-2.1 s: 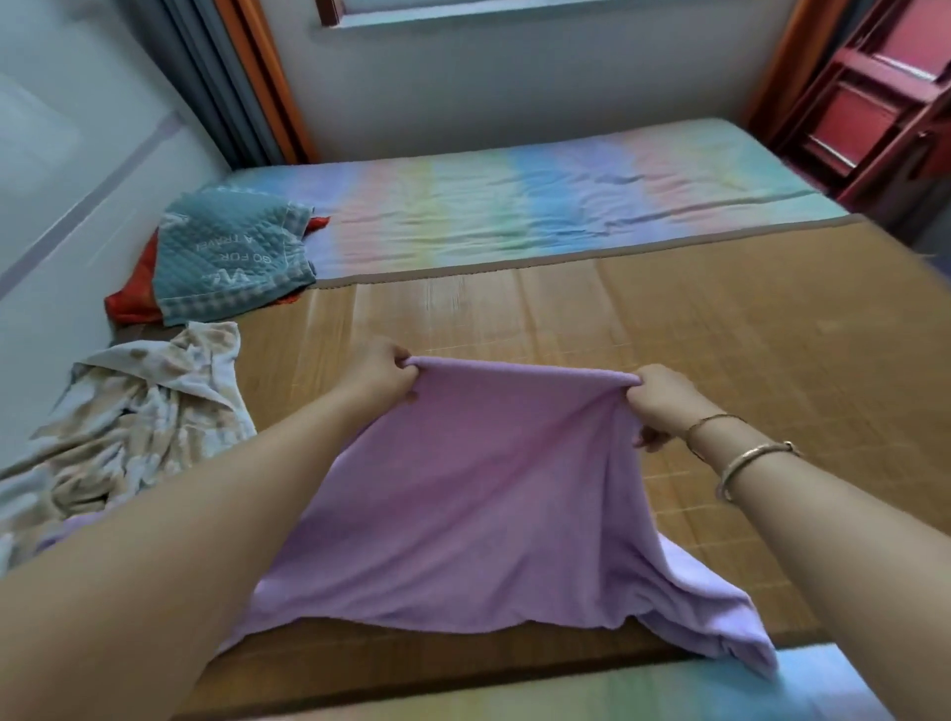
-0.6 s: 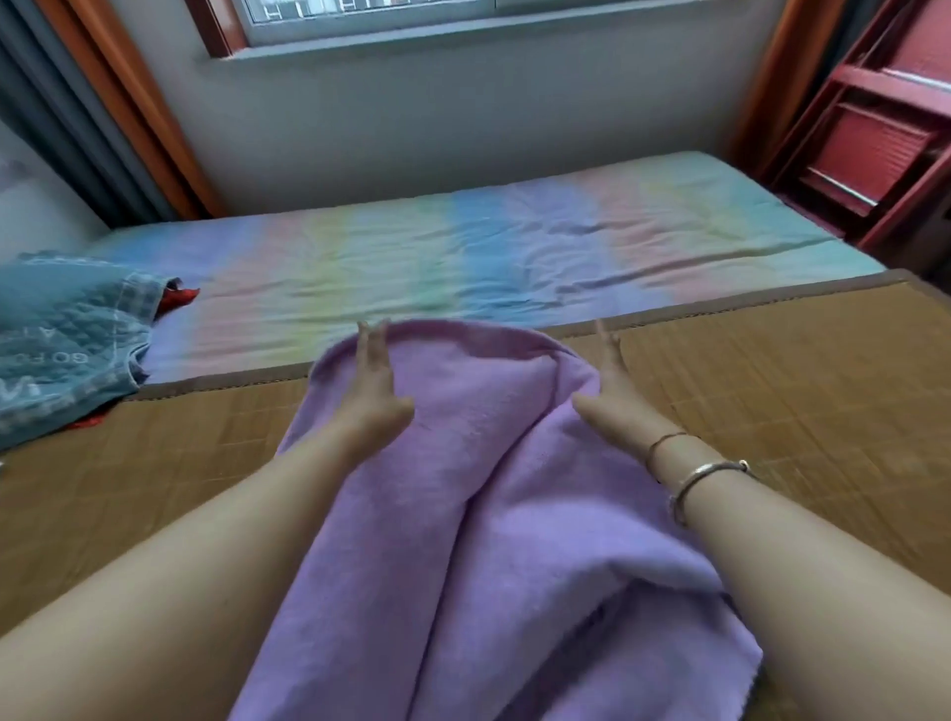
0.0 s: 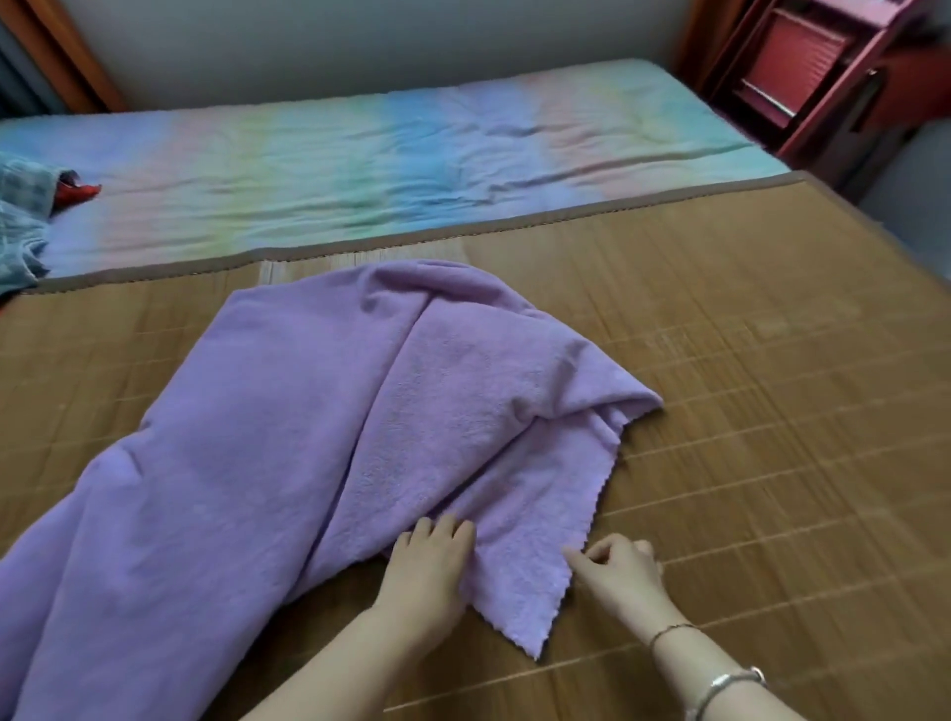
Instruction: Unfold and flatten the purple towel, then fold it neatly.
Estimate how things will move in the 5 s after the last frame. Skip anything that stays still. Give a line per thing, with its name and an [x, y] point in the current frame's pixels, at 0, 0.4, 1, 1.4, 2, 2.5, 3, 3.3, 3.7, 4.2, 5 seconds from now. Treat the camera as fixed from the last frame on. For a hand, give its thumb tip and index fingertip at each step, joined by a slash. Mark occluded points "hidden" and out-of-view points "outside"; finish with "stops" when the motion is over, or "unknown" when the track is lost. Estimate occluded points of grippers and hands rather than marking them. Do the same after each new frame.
purple towel: [305, 453] [358, 470] [492, 514] [603, 600] [577, 507] [507, 439] [539, 525] [433, 557] [418, 566] [485, 478] [558, 424]
left hand: [464, 566]/[467, 536] [667, 584]/[657, 592] [666, 639]/[656, 653] outside [687, 463]/[699, 429] [645, 385]/[611, 364] [661, 455]/[676, 447] [557, 588]/[569, 589] [605, 481]/[591, 484] [618, 402]/[602, 433] [750, 436]/[735, 438]
right hand: [560, 548]/[581, 561] [712, 502]/[715, 506] [939, 649]/[892, 617] outside [822, 456]/[820, 463] [685, 423]/[696, 429] [705, 476]/[724, 500] [645, 500]/[658, 551] [612, 488]/[626, 486] [713, 423]/[669, 407] [820, 420]/[828, 409]

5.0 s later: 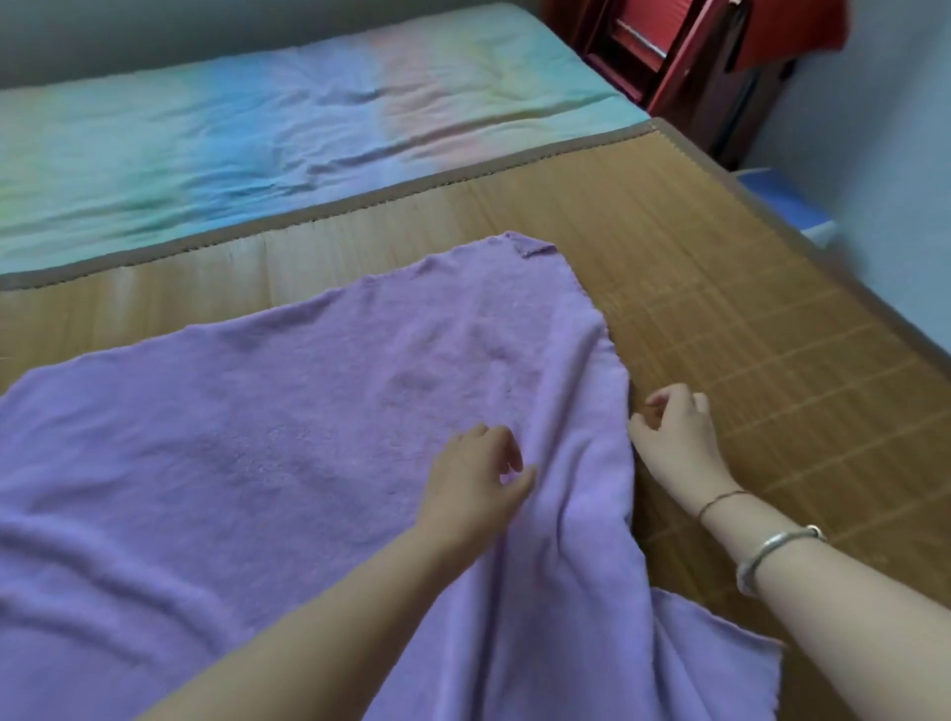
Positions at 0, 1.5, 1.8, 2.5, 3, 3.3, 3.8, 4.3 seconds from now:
purple towel: [275, 491] outside outside outside outside outside outside outside
left hand: [533, 466]/[519, 469] outside outside outside outside outside outside outside
right hand: [634, 424]/[644, 409] outside outside outside outside outside outside outside

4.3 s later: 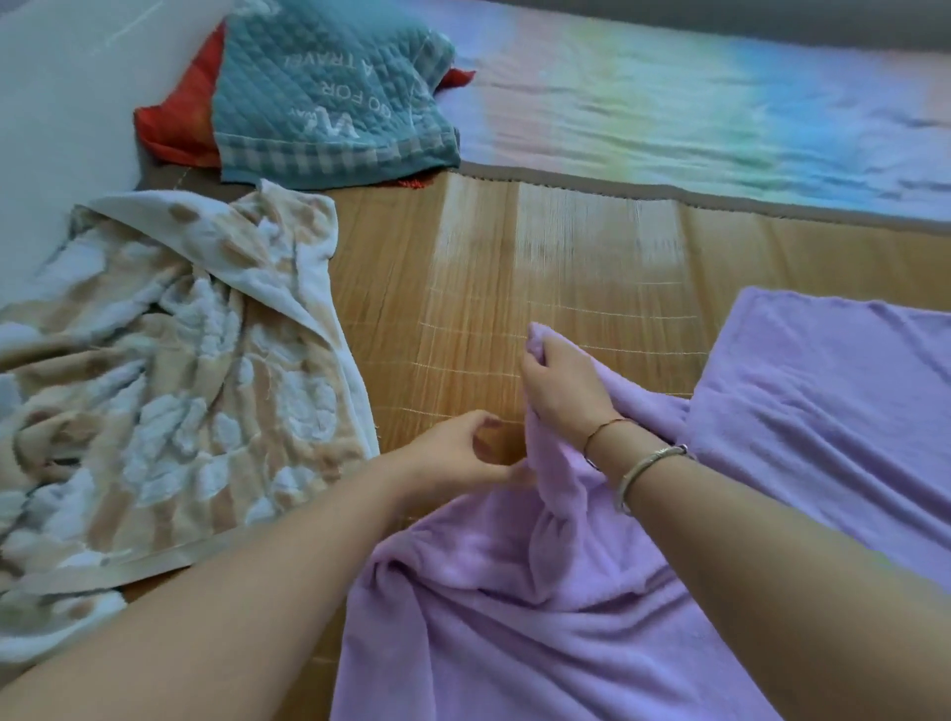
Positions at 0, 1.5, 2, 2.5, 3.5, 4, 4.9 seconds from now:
purple towel: [773, 468] [658, 544] [613, 619] [591, 616] [495, 507] [603, 605] [651, 466]
left hand: [538, 472]/[510, 428] [314, 644]/[311, 645] [229, 667]/[225, 689] [135, 712]/[118, 702] [176, 634]/[162, 632] [85, 670]/[85, 675] unknown
right hand: [533, 354]/[543, 373] [334, 687]/[378, 692] outside [236, 703]/outside [251, 413]/[249, 415] [307, 556]/[268, 562] unknown

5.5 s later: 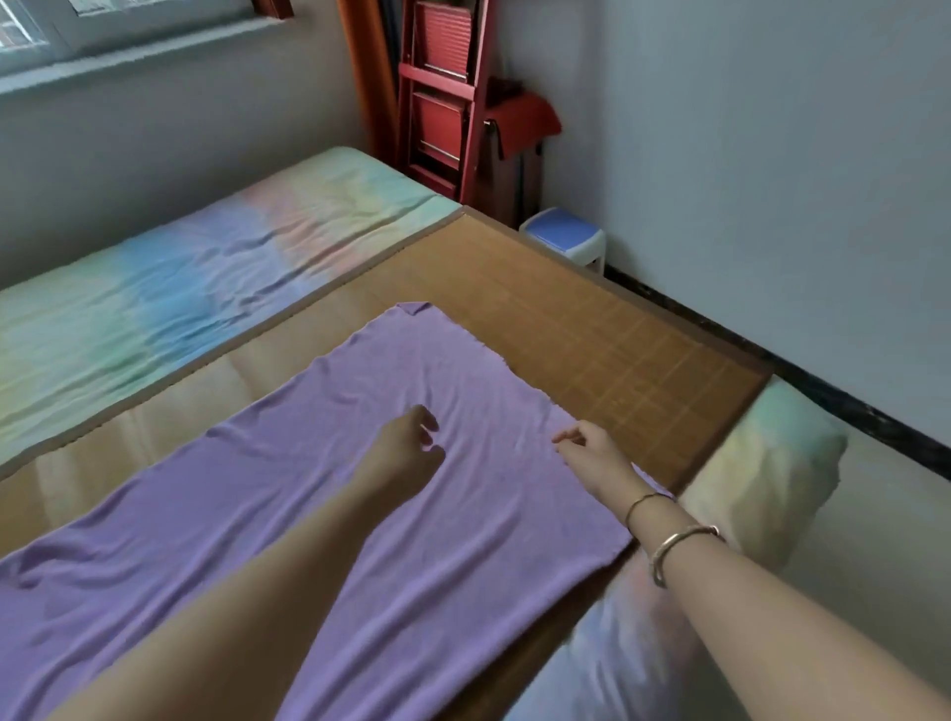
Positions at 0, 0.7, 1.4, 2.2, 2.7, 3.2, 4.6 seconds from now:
purple towel: [379, 550] [417, 413] [183, 646] outside outside outside outside
left hand: [432, 448]/[436, 430] [528, 383]/[517, 388] [210, 435]/[247, 403] outside outside outside outside
right hand: [561, 442]/[553, 441] [566, 431]/[576, 435] [284, 456]/[283, 464] outside outside outside outside

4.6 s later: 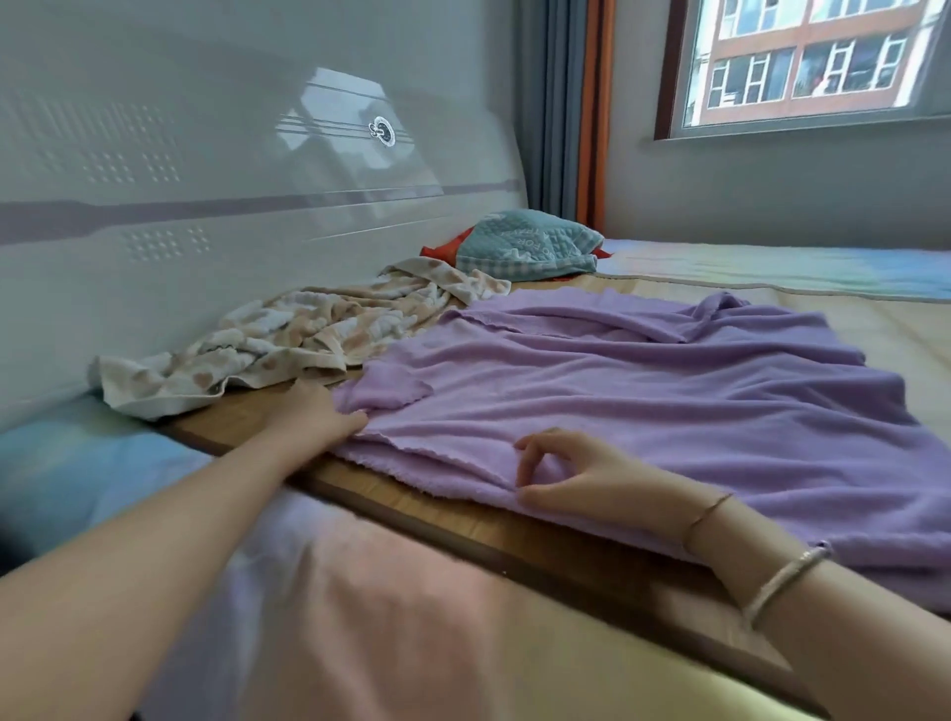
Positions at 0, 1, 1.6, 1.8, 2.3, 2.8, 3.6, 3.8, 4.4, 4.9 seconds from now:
purple towel: [639, 394] [604, 421] [599, 431] [622, 433] [692, 444] [702, 458] [684, 471] [700, 472] [774, 534] [756, 494]
left hand: [362, 415]/[331, 423] [374, 428]/[387, 412] [576, 526]/[581, 474] [679, 561]/[682, 518] [846, 563]/[854, 512] [814, 584]/[836, 560] [897, 633]/[889, 578] outside outside [736, 436]/[736, 428]
right hand: [516, 493]/[519, 489] [508, 500]/[511, 487] [899, 609]/[862, 543] outside outside outside outside outside outside [877, 437]/[852, 425]

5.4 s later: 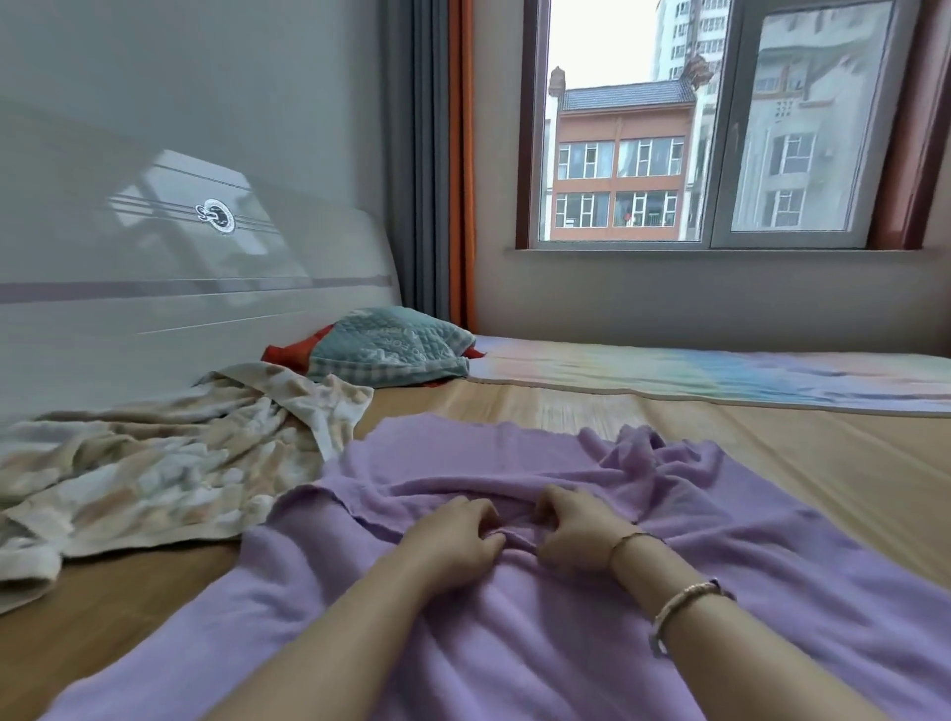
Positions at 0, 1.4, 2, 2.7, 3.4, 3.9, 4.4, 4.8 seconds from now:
purple towel: [520, 580] [506, 539] [515, 530] [531, 511] [502, 534] [576, 560] [707, 585] [839, 691]
left hand: [504, 533]/[498, 522] [461, 449]/[454, 451] [470, 404]/[469, 398] [493, 377]/[490, 369] [477, 455]/[461, 468] [508, 469]/[499, 456] [841, 535]/[770, 495] outside/[890, 539]
right hand: [517, 553]/[529, 520] [483, 422]/[473, 425] [479, 414]/[473, 418] [495, 353]/[487, 349] [503, 464]/[486, 465] [718, 487]/[701, 469] outside outside

